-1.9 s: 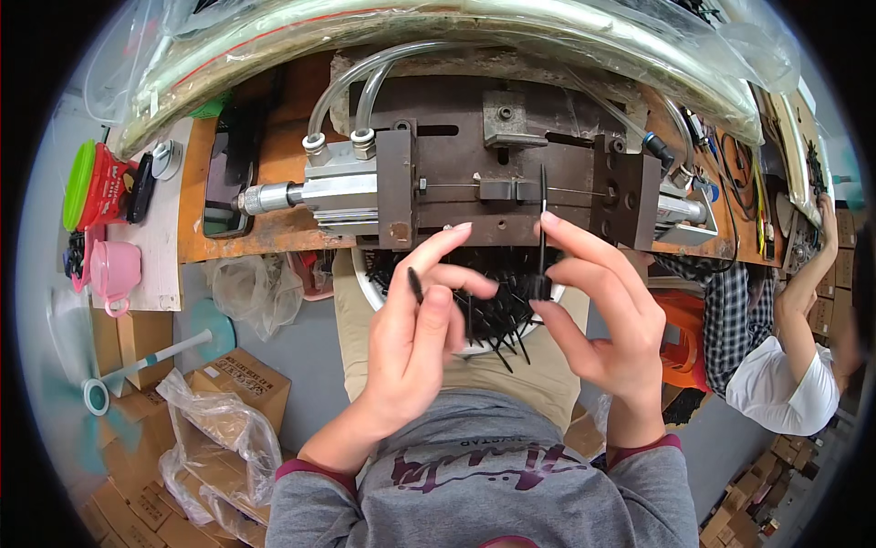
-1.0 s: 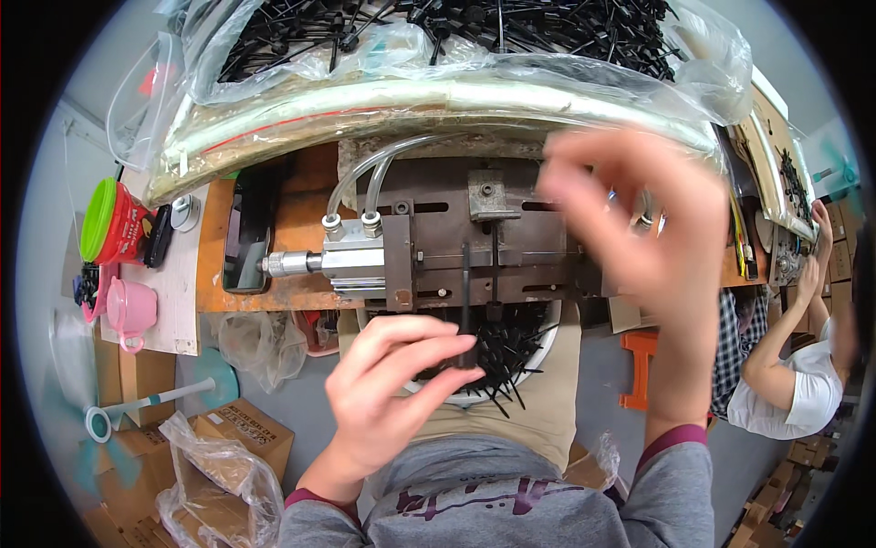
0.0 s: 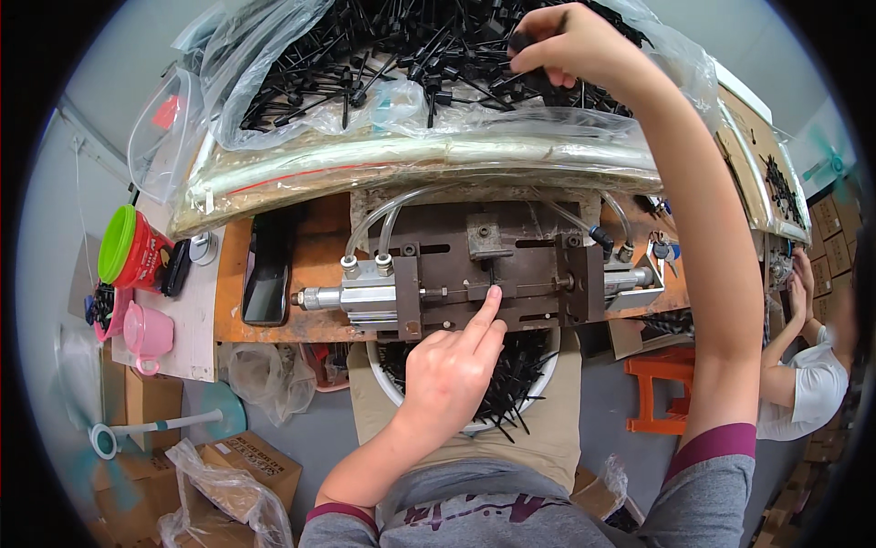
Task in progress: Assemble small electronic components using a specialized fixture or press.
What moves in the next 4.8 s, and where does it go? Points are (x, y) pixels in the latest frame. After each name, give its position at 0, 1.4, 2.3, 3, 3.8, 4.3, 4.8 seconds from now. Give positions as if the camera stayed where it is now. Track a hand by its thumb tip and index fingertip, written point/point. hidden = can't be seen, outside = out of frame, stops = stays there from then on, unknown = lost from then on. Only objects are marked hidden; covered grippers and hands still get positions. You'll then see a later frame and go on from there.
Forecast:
bunch of black plastic stems: (527, 45) (612, 307) (543, 324) (582, 340) (599, 324) (590, 342) (566, 343)
black plastic stem with cap: hidden hidden (535, 386) (492, 279) (491, 310) hidden hidden
black plastic stem with cap: hidden hidden hidden hidden hidden (490, 279) (490, 319)
left hand: (490, 351)/(491, 334) (494, 361)/(493, 340) (527, 412)/(530, 380) (491, 353)/(493, 332) (499, 382)/(497, 357) (496, 353)/(494, 332) (531, 416)/(544, 389)
right hand: (511, 62)/(525, 60) (595, 310)/(614, 293) (535, 358)/(534, 340) (568, 354)/(593, 341) (606, 330)/(608, 315) (587, 345)/(591, 335) (551, 360)/(553, 357)

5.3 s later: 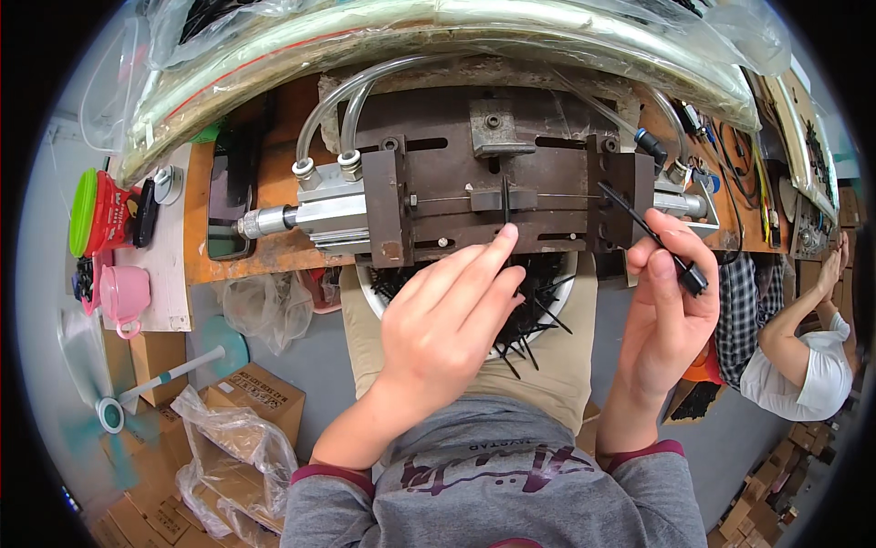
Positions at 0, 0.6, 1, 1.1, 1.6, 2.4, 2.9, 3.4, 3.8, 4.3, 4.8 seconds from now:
bunch of black plastic stems: (657, 244) (585, 240) (504, 189) (504, 184) (501, 228) hidden hidden hidden hidden hidden hidden
black plastic stem with cap: (505, 208) (505, 187) hidden hidden hidden hidden hidden hidden hidden hidden hidden
left hand: (508, 300)/(513, 271) (505, 273)/(505, 251) (494, 375)/(496, 350) (493, 378)/(495, 355) (509, 363)/(506, 306) (516, 371)/(534, 340) (510, 371)/(530, 347) (515, 366)/(532, 346) (504, 363)/(522, 342) (494, 361)/(510, 340) (497, 364)/(514, 337)
right hand: (662, 263)/(663, 228) (560, 312)/(590, 270) (519, 283)/(518, 262) (515, 279)/(515, 258) (593, 467)/(623, 433) unknown

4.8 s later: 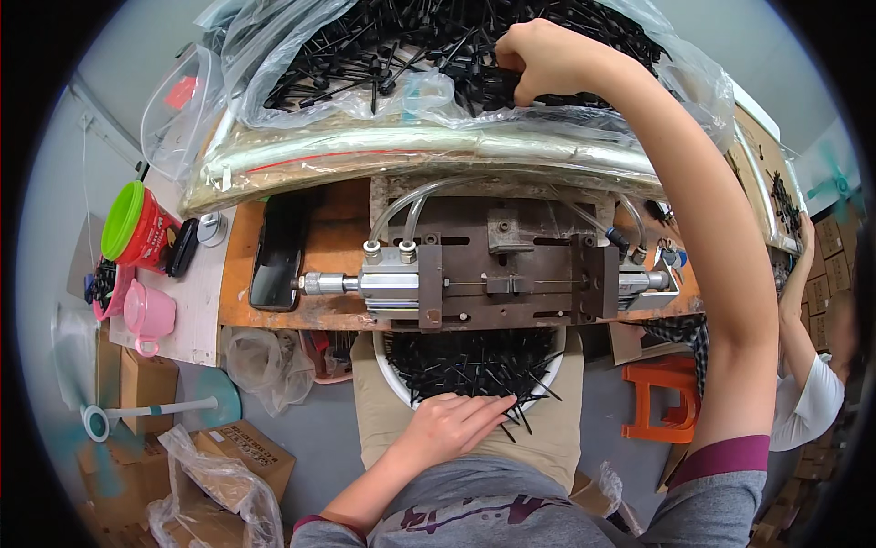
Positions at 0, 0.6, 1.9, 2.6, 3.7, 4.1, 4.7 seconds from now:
black plastic stem with cap: hidden (481, 67) (626, 244) (558, 314) (509, 276) hidden hidden
black plastic stem with cap: hidden hidden (514, 320) (505, 276) hidden hidden hidden
left hand: (497, 420)/(511, 397) (486, 419)/(502, 392) (513, 387)/(517, 353) (505, 346)/(508, 325) (501, 418)/(501, 388) (499, 423)/(504, 399) (495, 422)/(500, 402)
right hand: (526, 95)/(518, 64) (510, 89)/(475, 63) (600, 259)/(584, 227) (554, 360)/(560, 331) (517, 349)/(512, 323) (501, 82)/(480, 55) (480, 87)/(472, 56)

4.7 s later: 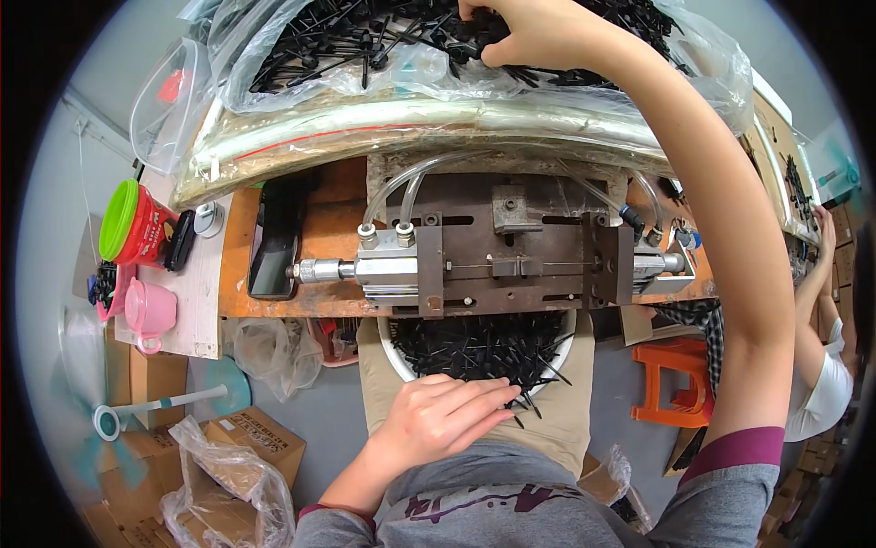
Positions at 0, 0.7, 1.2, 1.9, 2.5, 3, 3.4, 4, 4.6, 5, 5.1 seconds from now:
bunch of black plastic stems: (487, 30) outside outside outside (562, 225) (512, 318) (496, 329) (457, 331) (478, 329) (459, 327) (453, 326)
black plastic stem with cap: hidden hidden hidden hidden hidden hidden (569, 306) (518, 254) (518, 285) hidden hidden
left hand: (505, 412)/(510, 391) (519, 429)/(523, 387) (542, 421)/(534, 387) (508, 440)/(510, 406) (460, 329)/(504, 282) (495, 303)/(544, 307) (502, 327)/(522, 332) (460, 343)/(480, 354) (482, 337)/(499, 337) (463, 333)/(482, 357) (455, 333)/(479, 357)
right hand: (487, 56)/(477, 24) (514, 8)/outside unknown

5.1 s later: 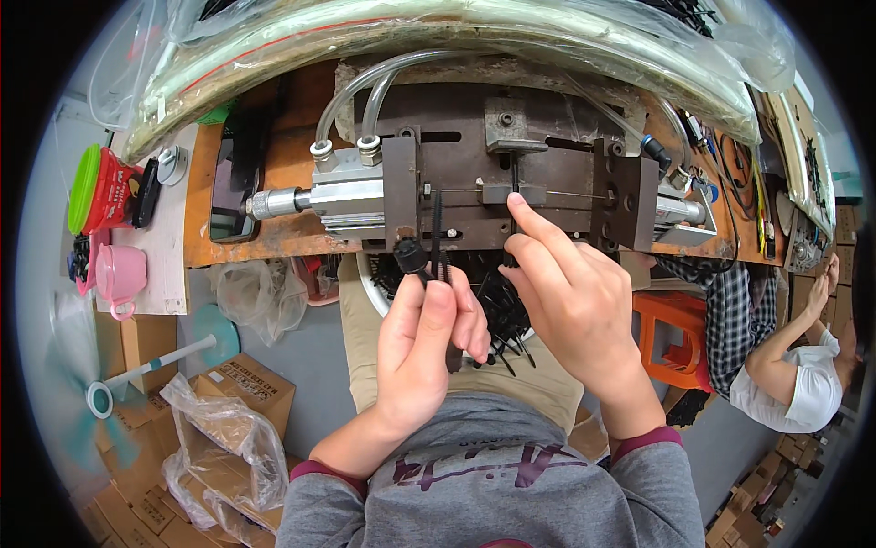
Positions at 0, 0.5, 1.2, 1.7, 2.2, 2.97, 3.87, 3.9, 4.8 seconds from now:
bunch of black plastic stems: (428, 266) (429, 255) (406, 249) (442, 250) (462, 249) (412, 283) (462, 366) (461, 361) (512, 187)
black plastic stem with cap: (515, 181) (516, 220) hidden hidden hidden hidden hidden hidden hidden
black plastic stem with cap: hidden hidden hidden (480, 281) (488, 290) (515, 181) hidden hidden hidden
left hand: (430, 275)/(462, 305) (435, 270)/(470, 291) (414, 265)/(455, 283) (444, 272)/(489, 271) (463, 267)/(493, 277) (435, 309)/(461, 296) (458, 327)/(493, 280) (453, 323)/(488, 278) (515, 285)/(514, 259)
right hand: (518, 272)/(522, 251) (492, 364)/(485, 341) (521, 273)/(520, 249) (508, 339)/(515, 314) (500, 357)/(505, 329) (516, 272)/(517, 249) (522, 280)/(524, 253) (522, 277)/(523, 250) outside

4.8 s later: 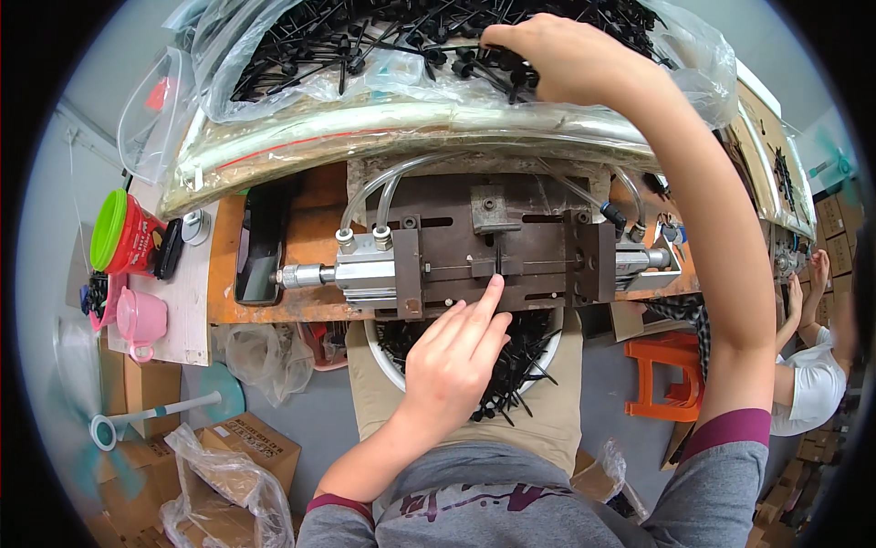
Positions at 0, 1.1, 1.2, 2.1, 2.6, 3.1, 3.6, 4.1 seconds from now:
bunch of black plastic stems: hidden outside outside (534, 298) (610, 284) (609, 313) (624, 299) (617, 292)
black plastic stem with cap: hidden hidden hidden hidden hidden hidden (508, 359) (498, 255)
left hand: (505, 341)/(502, 320) (504, 334)/(501, 317) (508, 346)/(504, 328) (513, 371)/(503, 330) (498, 336)/(500, 315) (500, 348)/(504, 305) (499, 404)/(497, 357) (499, 328)/(499, 310)
right hand: (550, 74)/(497, 37) (519, 8)/outside outside (522, 355)/(510, 327) (601, 292)/(613, 281) (611, 307)/(608, 291) (628, 291)/(622, 278) (618, 306)/(628, 283)

